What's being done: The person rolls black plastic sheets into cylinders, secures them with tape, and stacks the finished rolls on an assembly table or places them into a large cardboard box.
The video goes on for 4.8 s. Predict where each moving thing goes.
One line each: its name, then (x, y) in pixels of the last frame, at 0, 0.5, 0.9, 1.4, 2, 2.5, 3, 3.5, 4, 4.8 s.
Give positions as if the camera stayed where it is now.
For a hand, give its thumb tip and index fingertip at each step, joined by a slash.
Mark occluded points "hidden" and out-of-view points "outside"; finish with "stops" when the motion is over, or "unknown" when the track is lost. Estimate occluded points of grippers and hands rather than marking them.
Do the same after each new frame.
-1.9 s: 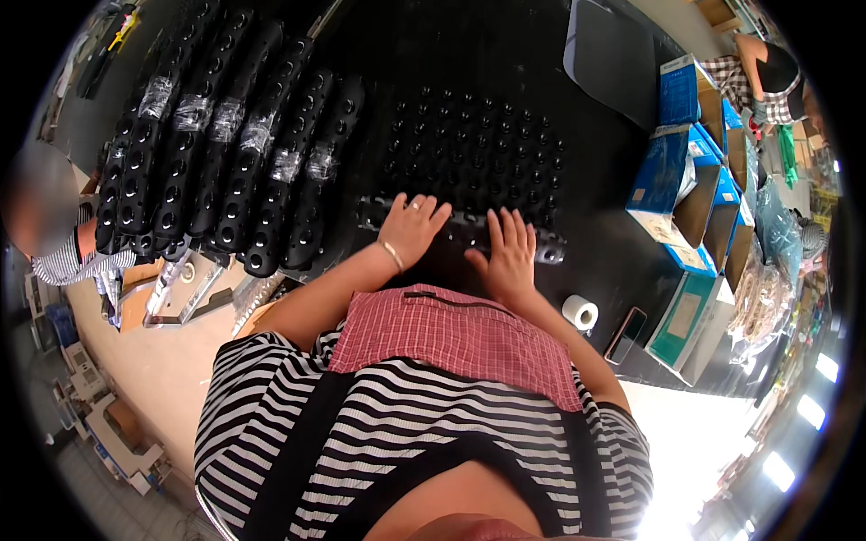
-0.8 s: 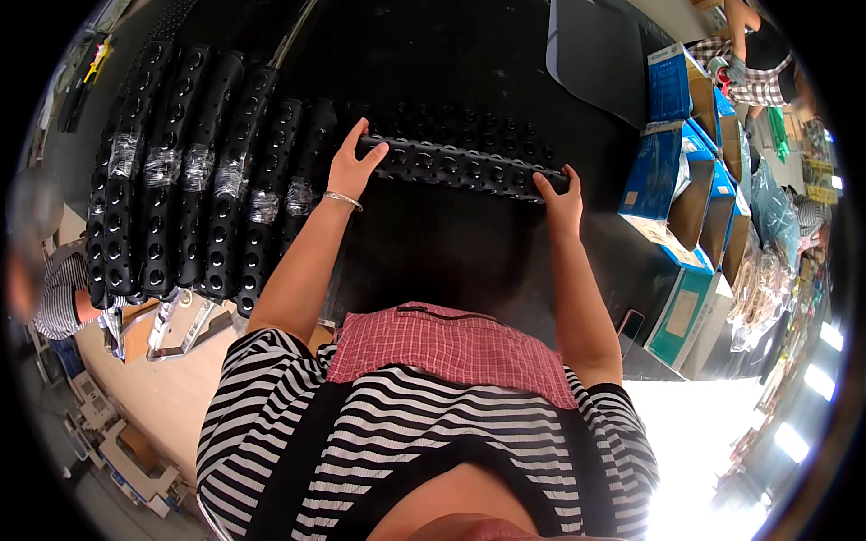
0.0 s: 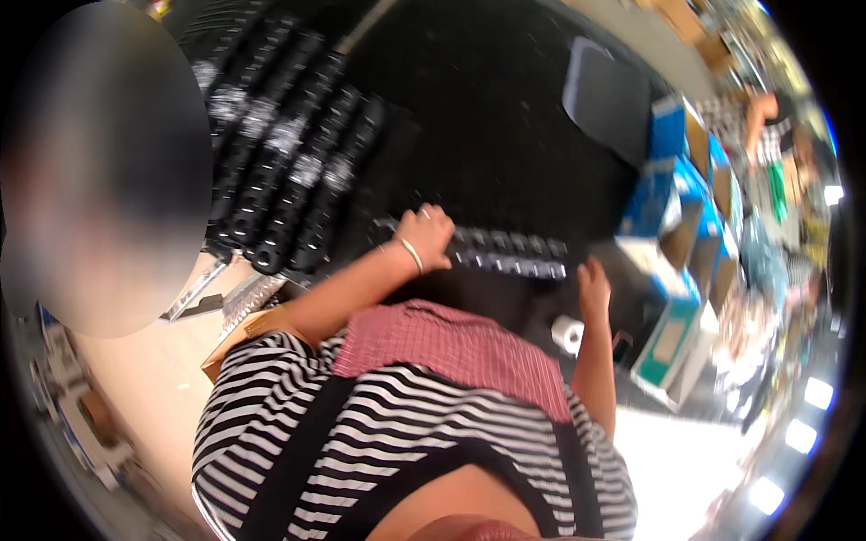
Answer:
black dimpled plastic sheet: (474, 254) (482, 237) (477, 236) (475, 241) (488, 234) (482, 176) (466, 128) (483, 246) (487, 180) (480, 202)
roll of clear tape: (567, 334) (566, 336) (534, 226) (510, 213) (497, 214) (496, 192) (469, 149) (484, 270) (497, 173) (500, 164)
left hand: (448, 265)/(441, 230) (443, 251)/(444, 214) (442, 250)/(442, 213) (472, 206)/(466, 204) (448, 219)/(455, 212) (463, 181)/(472, 137) (444, 138)/(447, 105) (450, 255)/(457, 227) (456, 202)/(469, 149) (462, 243)/(465, 182)
right hand: (581, 268)/(591, 258) (574, 336)/(572, 326) (517, 224)/(514, 218) (499, 209)/(509, 191) (486, 208)/(490, 191) (473, 192)/(477, 175) (457, 150)/(458, 130) (463, 266)/(467, 250) (479, 166)/(484, 145) (485, 160)/(490, 142)

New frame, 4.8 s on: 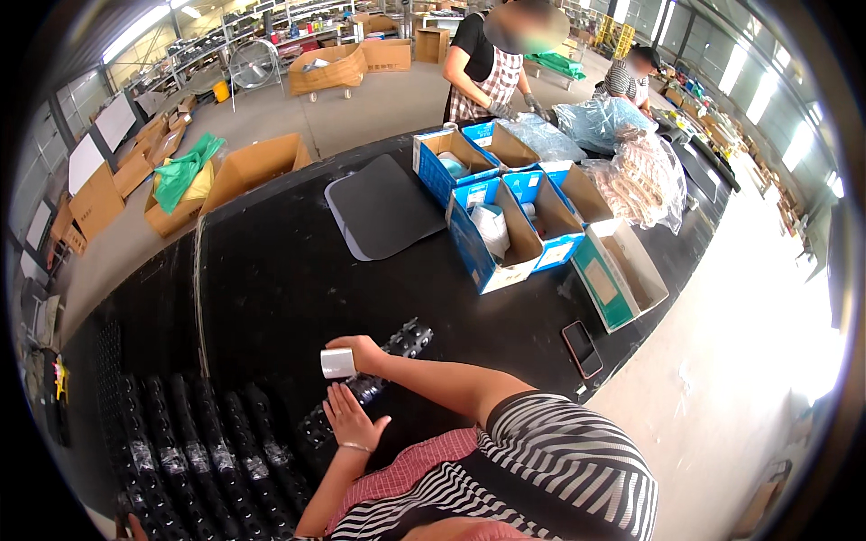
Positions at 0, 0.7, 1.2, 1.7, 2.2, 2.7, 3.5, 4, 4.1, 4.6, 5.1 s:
black dimpled plastic sheet: (365, 385) (389, 395) (348, 370) (349, 376) (217, 448) (127, 478) hidden hidden hidden hidden hidden
roll of clear tape: (338, 362) (379, 421) (337, 390) (415, 443) (496, 385) hidden hidden hidden hidden hidden hidden
left hand: (387, 419)/(342, 387) (369, 427)/(353, 411) (358, 406)/(333, 370) (362, 392)/(343, 378) (238, 453)/(207, 443) (140, 470)/(120, 469) outside outside outside (506, 539)/(509, 534) (561, 524)/(567, 521)
right hand: (337, 360)/(328, 347) (378, 418)/(366, 406) (339, 391)/(327, 378) (435, 422)/(430, 418) (504, 364)/(510, 360) (510, 351)/(515, 348) (392, 415)/(381, 412) (382, 481)/(360, 474) (381, 482)/(359, 476) (377, 479)/(353, 469) (374, 463)/(348, 457)

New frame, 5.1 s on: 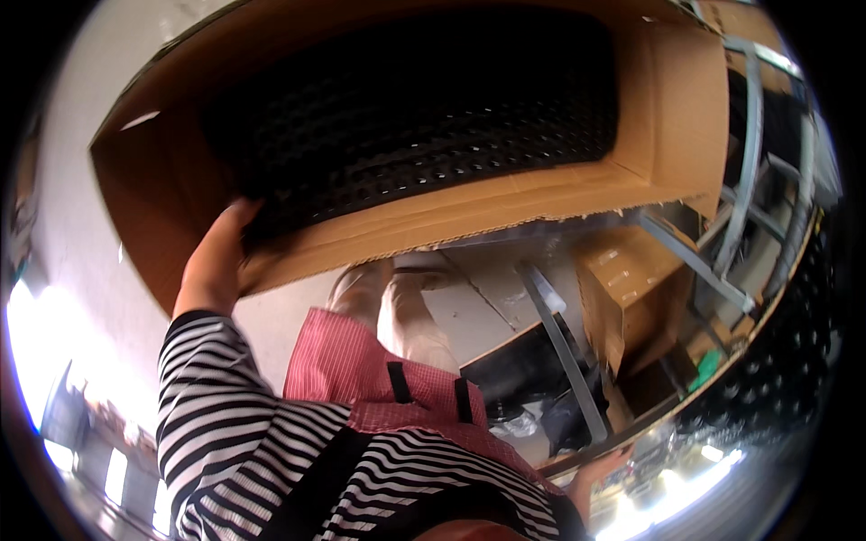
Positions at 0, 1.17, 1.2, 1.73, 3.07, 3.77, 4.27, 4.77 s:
stack of black dimpled plastic sheets: (419, 115) (343, 115) (351, 112) hidden hidden (620, 510) (629, 504) (620, 490)
left hand: (266, 199)/(255, 194) (294, 203)/(280, 196) (296, 200)/(282, 194) (109, 371)/(287, 208) unknown
right hand: (616, 448)/(633, 443) (627, 438)/(637, 433) (626, 437)/(636, 433) (611, 411)/(639, 413) unknown

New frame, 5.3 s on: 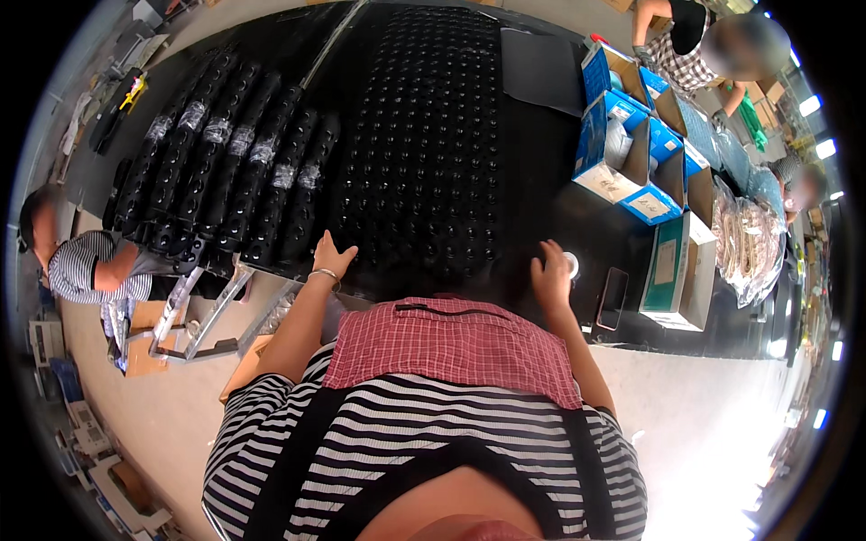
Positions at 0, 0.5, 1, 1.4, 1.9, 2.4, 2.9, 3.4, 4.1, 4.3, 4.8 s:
stack of black dimpled plastic sheets: (426, 142) (425, 261) stops
black dimpled plastic sheet: hidden (431, 149) (422, 90) (424, 224) outside (438, 135) (430, 162) (430, 161) (425, 192) stops
left hand: (357, 250)/(325, 229) (359, 242)/(344, 222) (317, 89)/(329, 89) (346, 210)/(351, 215) outside (356, 217)/(356, 221) (344, 215)/(340, 210) (388, 220)/(390, 194) (379, 259)/(382, 246) (378, 260)/(381, 250) (378, 253)/(382, 245)
right hand: (533, 262)/(543, 242) (491, 253)/(510, 246) (566, 141)/(565, 140) (493, 221)/(490, 227) outside (504, 246)/(500, 250) (511, 242)/(509, 233) (466, 230)/(475, 202) (460, 272)/(460, 257) (461, 272)/(462, 260) (463, 264)/(462, 257)

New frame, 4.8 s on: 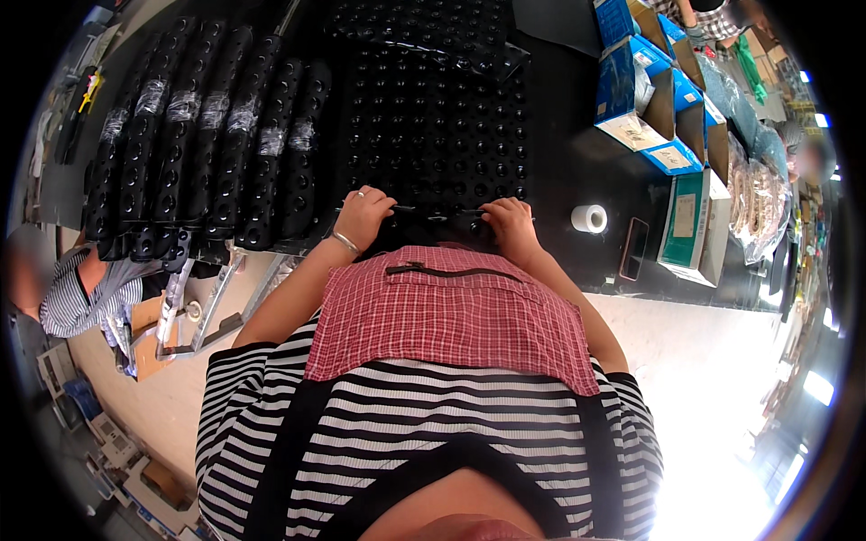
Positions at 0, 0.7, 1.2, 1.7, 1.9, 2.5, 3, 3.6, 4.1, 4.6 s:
black dimpled plastic sheet: (437, 142) (437, 143) (436, 135) (438, 133) (437, 130) (438, 123) (437, 107) (446, 85) (434, 165) (437, 156)
left hand: (389, 213)/(392, 204) (393, 199)/(393, 191) (393, 193)/(391, 180) (399, 187)/(395, 177) (397, 179)/(395, 165) (395, 171)/(395, 151) (408, 112)/(397, 86) (404, 123)/(407, 96) (394, 212)/(399, 186) (402, 193)/(402, 171)
right hand: (485, 218)/(483, 210) (481, 203)/(485, 196) (484, 195)/(486, 186) (480, 196)/(484, 179) (479, 184)/(484, 165) (483, 184)/(487, 160) (469, 112)/(482, 94) (464, 127)/(474, 103) (463, 215)/(470, 194) (467, 190)/(475, 170)

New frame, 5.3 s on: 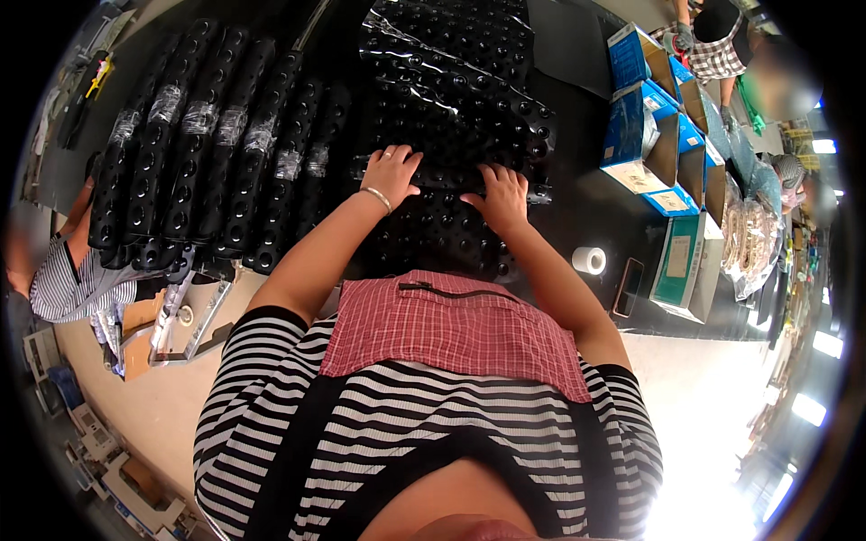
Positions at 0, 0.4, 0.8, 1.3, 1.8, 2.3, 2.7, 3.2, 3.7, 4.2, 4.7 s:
black dimpled plastic sheet: (451, 160) (440, 208) (433, 192) (440, 204) (446, 186) (447, 173) (445, 220) (447, 178) (445, 165) (443, 185) (443, 167)
left hand: (416, 191)/(419, 154) (404, 245)/(410, 217) (370, 208)/(353, 183) (368, 228)/(342, 204) (422, 199)/(413, 164) (414, 198)/(411, 171) (424, 250)/(418, 210) (432, 196)/(426, 157) (422, 193)/(414, 157) (423, 173)/(409, 145) (414, 196)/(412, 155)
right hand: (467, 190)/(482, 164) (460, 248)/(470, 220) (467, 200)/(483, 186) (516, 211)/(529, 208) (485, 213)/(489, 185) (473, 204)/(478, 168) (474, 246)/(478, 210) (462, 155)/(468, 137) (474, 190)/(471, 155) (468, 214)/(474, 177) (466, 195)/(470, 154)

